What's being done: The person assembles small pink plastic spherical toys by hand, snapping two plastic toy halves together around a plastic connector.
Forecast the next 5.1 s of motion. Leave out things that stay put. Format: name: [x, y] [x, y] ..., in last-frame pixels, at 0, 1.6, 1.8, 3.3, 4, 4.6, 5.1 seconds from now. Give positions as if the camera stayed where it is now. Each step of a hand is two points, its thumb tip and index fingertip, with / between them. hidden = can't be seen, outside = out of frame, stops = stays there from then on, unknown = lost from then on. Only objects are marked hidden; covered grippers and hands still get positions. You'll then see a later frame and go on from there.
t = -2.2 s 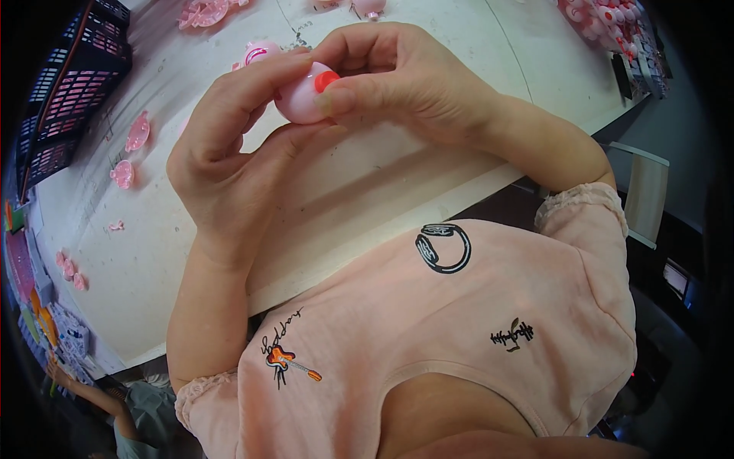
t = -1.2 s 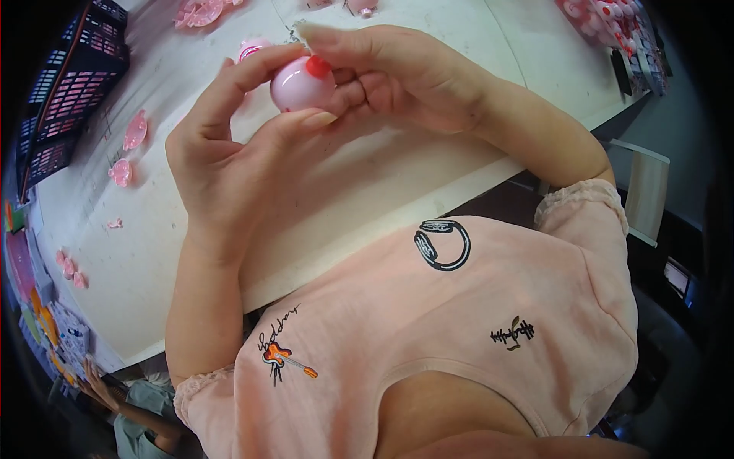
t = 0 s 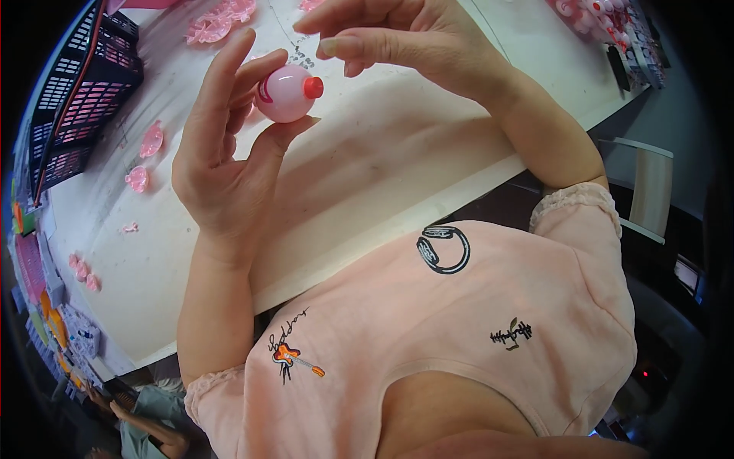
pink ball toy with red cap: [286, 93] [269, 112] [268, 109] [247, 110] [268, 82] [282, 92] [293, 98]
red plastic stick: hidden hidden hidden hidden [321, 53] [313, 70] [334, 68]
left hand: [306, 116]/[252, 32] [282, 136]/[260, 81] [271, 124]/[245, 74] [252, 117]/[233, 70] [247, 92]/[259, 50] [269, 96]/[279, 61] [275, 92]/[290, 66]
right hand: [341, 56]/[302, 32] [314, 25]/[317, 50] outside outside [358, 36]/[342, 23] [348, 58]/[341, 42] [344, 74]/[321, 35]

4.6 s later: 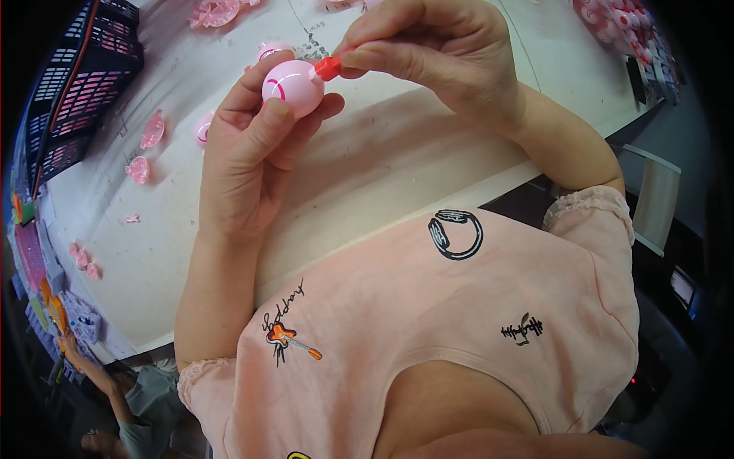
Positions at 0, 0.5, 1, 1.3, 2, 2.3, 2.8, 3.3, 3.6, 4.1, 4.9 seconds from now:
pink ball toy with red cap: [292, 88] [304, 95] [308, 98] [311, 97] [312, 108] [305, 98] [304, 88] [314, 94] [325, 111] [321, 117] [307, 91]
red plastic stick: [329, 68] [353, 69] [360, 75] [368, 79] [373, 99] [368, 76] [360, 66] [370, 69] [384, 98] [378, 104] [350, 78]
left hand: [279, 94]/[289, 52] [286, 91]/[301, 58] [303, 104]/[309, 64] [292, 98]/[309, 65] [309, 116]/[317, 74] [315, 131]/[296, 57] [316, 116]/[291, 52] [319, 120]/[299, 57] [319, 133]/[310, 67] [329, 152]/[312, 73] [298, 100]/[294, 54]
right hand: [368, 56]/[361, 39] [364, 77]/[340, 31] [359, 107]/[343, 82] [372, 102]/[351, 69] [369, 122]/[367, 94] [371, 105]/[367, 53] [359, 84]/[360, 69] [365, 96]/[354, 59] [372, 115]/[358, 83] [376, 122]/[373, 93] [364, 90]/[349, 56]

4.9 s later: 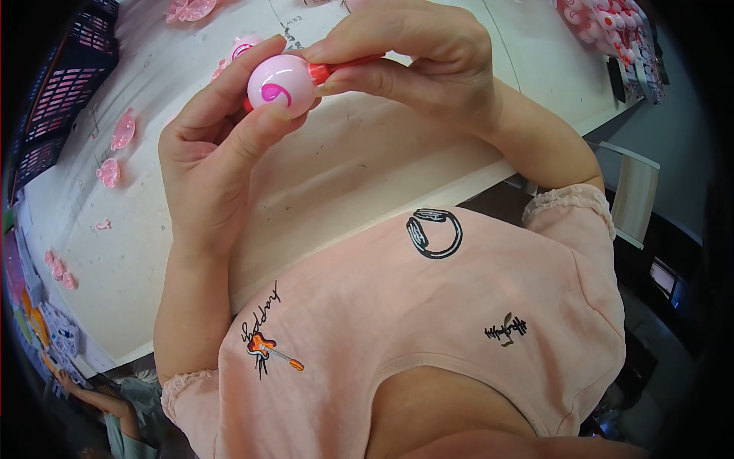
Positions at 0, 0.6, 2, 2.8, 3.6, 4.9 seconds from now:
pink toy half shell: hidden hidden hidden [102, 124] [164, 49] [106, 79]
hollow pink toy half: hidden hidden outside hidden hidden [199, 10]
left hand: [272, 96]/[270, 49] [293, 123]/[277, 48] [330, 124]/[347, 85] [329, 138]/[347, 110] [148, 52]/[141, 24] [102, 85]/[106, 53]
right hand: [341, 84]/[327, 48] [339, 98]/[323, 57] unknown

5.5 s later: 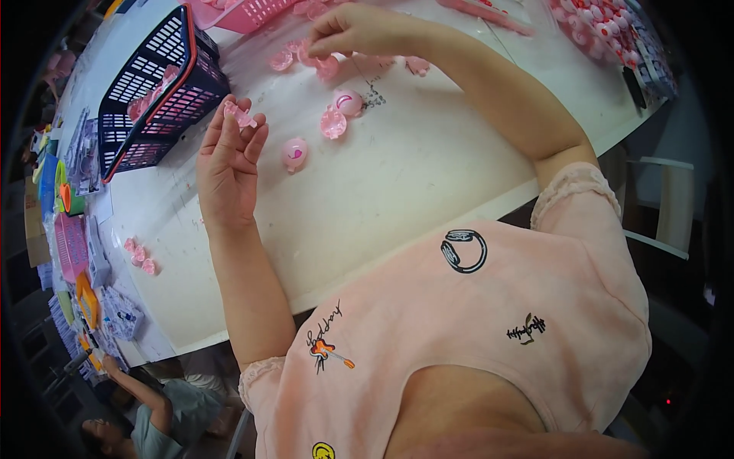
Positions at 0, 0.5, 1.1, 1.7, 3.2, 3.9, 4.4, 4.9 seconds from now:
pink toy half shell: [237, 115] [267, 127] [250, 117] [258, 117] [266, 122] [290, 126] [304, 133] [303, 130]
pink toy half shell with swirl: hidden hidden hidden hidden hidden [310, 58] [318, 120] [329, 107]
hollow pink toy half: [333, 123] [333, 123] [333, 123] [333, 124] [335, 156] stops
left hand: [227, 117]/[233, 98] [265, 125]/[262, 107] [245, 118]/[246, 99] [255, 117]/[254, 99] [260, 123]/[260, 102] [273, 131]/[282, 101] [299, 136]/[300, 108] [309, 135]/[301, 105]
right hand: [312, 58]/[315, 63] outside [280, 4]/outside [352, 136]/[337, 123] [274, 17]/[269, 17] [314, 59]/[303, 46] [340, 107]/[313, 97] [333, 111]/[325, 105]

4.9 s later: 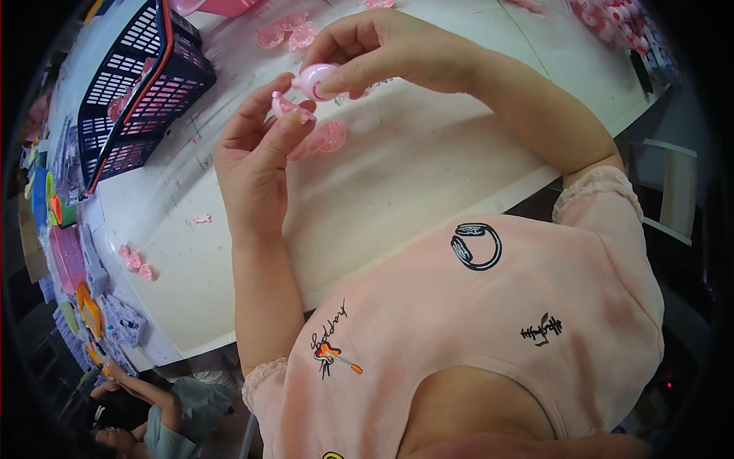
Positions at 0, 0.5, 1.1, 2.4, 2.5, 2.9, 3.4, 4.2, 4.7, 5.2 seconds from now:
pink toy half shell: [290, 109] [299, 106] [286, 108] [287, 118] [285, 118] [288, 106] [284, 120] [274, 114] [257, 99] [232, 121]
pink toy half shell with swirl: [319, 81] [310, 75] [305, 58] [304, 104] [302, 105] [298, 97] [300, 113] hidden hidden hidden
pink toy half shell: [379, 1] [379, 1] [379, 1] [379, 1] [379, 1] [379, 1] [379, 1] outside [359, 110] hidden
left hand: [296, 115]/[286, 82] [303, 112]/[294, 83] [291, 116]/[275, 79] [298, 129]/[283, 82] [298, 128]/[283, 82] [301, 115]/[281, 80] [301, 121]/[286, 90] [265, 118]/[264, 89] [235, 111]/[248, 82] [215, 135]/[224, 100]
right hand: [323, 85]/[313, 79] [312, 72]/[298, 59] [314, 58]/[300, 42] [320, 105]/[287, 84] [320, 104]/[286, 84] [317, 101]/[297, 85] [316, 119]/[293, 102] outside [363, 106]/[361, 104] [354, 116]/[343, 100]

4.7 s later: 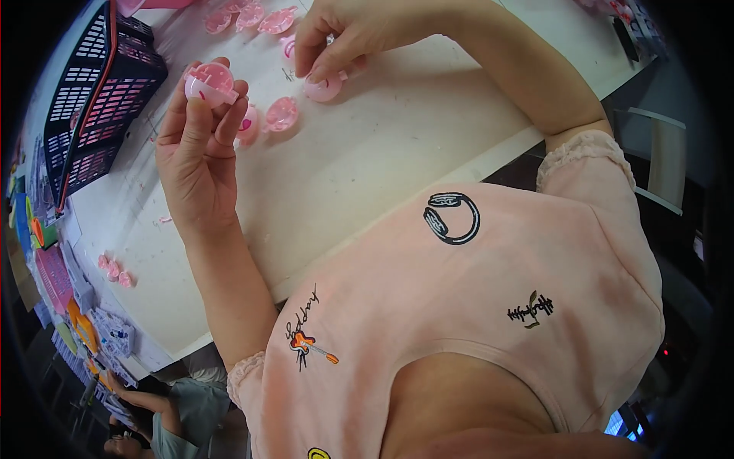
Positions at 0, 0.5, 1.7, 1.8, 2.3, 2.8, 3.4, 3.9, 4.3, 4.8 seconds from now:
pink toy half shell: [211, 86] [189, 112] [236, 95] [238, 94] [239, 91] [238, 105] [207, 117] [197, 121] [200, 120] [216, 109]
pink toy half shell: [322, 85] hidden [250, 74] [257, 80] [255, 79] [254, 98] [217, 111] [207, 114] [209, 113] [225, 103]
left hand: [189, 102]/[201, 69] [171, 130]/[180, 92] [243, 109]/[222, 63] [248, 110]/[226, 64] [254, 109]/[225, 61] [215, 118]/[238, 77] [186, 135]/[195, 95] [174, 144]/[185, 98] [176, 143]/[187, 96] [191, 131]/[204, 87]
right hand: [326, 80]/[325, 79] [317, 92]/[305, 76] [281, 94]/[245, 54] [281, 98]/[244, 58] [276, 97]/[243, 59] [272, 116]/[256, 82] unknown

